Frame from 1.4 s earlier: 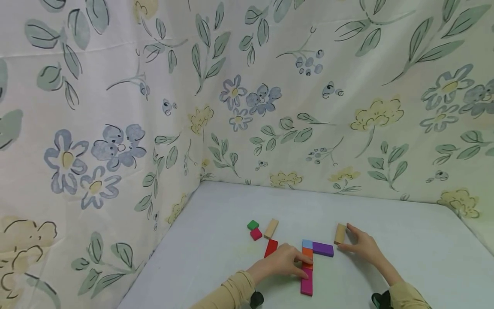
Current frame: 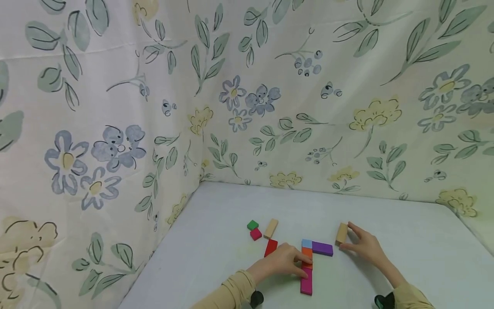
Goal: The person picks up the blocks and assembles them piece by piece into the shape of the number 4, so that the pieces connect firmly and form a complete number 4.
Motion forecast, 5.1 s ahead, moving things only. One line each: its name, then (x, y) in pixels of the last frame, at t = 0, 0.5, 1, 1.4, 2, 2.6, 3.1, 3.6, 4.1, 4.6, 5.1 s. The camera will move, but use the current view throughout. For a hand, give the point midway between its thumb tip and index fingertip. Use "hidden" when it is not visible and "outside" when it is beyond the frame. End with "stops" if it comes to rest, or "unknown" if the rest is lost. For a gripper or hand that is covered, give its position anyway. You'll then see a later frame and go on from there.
plain wooden rectangular block: (341, 233) (339, 228) (331, 227) (324, 227) (316, 225) (312, 224) (310, 225) (307, 227) stops
right hand: (346, 236) (343, 231) (334, 229) (327, 228) (319, 227) (315, 226) (313, 226) (309, 229) (309, 231) stops

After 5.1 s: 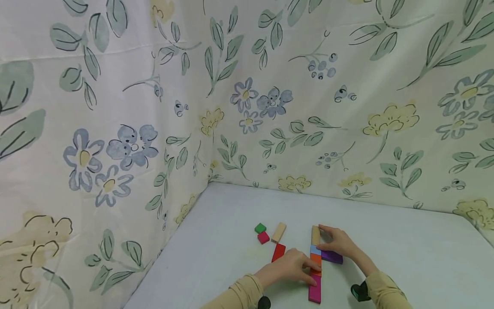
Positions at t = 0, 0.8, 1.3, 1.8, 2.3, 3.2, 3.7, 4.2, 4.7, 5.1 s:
left hand: (320, 280) (320, 280) (320, 280) (321, 279) (320, 279) (320, 279) (320, 280) (321, 281) (319, 270) (297, 251)
right hand: (318, 239) (320, 240) (320, 246) (321, 252) (320, 254) (320, 256) stops

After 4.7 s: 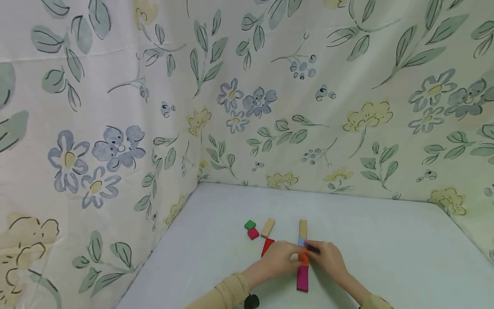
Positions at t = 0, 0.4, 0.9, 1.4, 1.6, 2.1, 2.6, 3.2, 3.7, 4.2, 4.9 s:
red rectangular block: (267, 246) (267, 246) (268, 248) (268, 248) (268, 248) (268, 247) (268, 247) (275, 239) (280, 237) (285, 238) (288, 240)
left hand: (305, 260) (285, 244) (269, 244) (268, 250) (269, 251) (269, 252) (268, 252) (273, 242) (278, 239) (283, 238) (286, 239)

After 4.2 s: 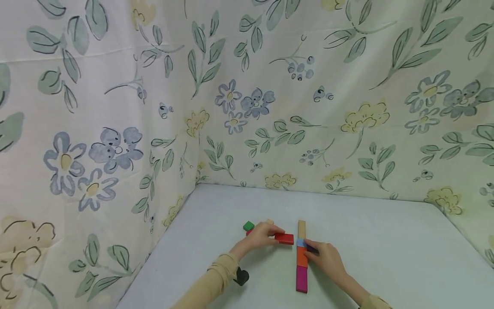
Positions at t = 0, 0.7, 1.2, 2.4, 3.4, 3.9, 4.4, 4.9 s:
left hand: (282, 239) (285, 240) (286, 242) (285, 235) (255, 232) (253, 231) (253, 236) (253, 238)

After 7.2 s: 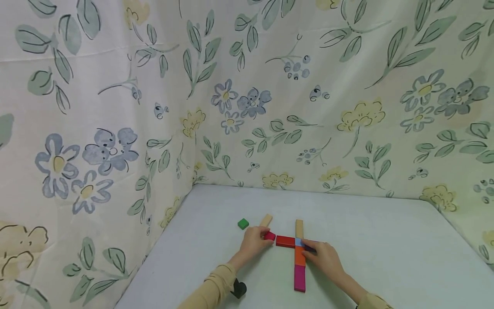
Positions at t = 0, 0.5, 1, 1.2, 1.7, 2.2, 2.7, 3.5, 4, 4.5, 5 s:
left hand: (271, 238) (272, 238) (272, 238) (272, 239) (273, 238) (269, 230) (261, 223) stops

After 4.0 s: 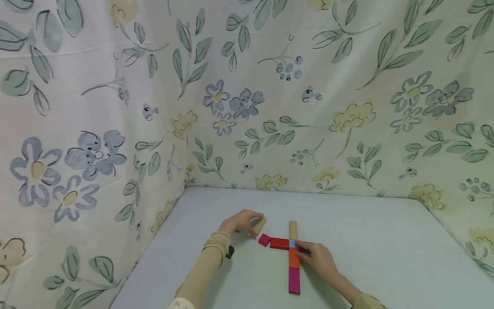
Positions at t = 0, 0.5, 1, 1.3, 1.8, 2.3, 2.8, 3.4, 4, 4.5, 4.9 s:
plain wooden rectangular block: (259, 225) (258, 226) (257, 225) (257, 221) (262, 218) (270, 219) (272, 225) stops
left hand: (260, 227) (260, 227) (257, 226) (257, 222) (263, 219) (270, 221) (272, 225) (272, 228) stops

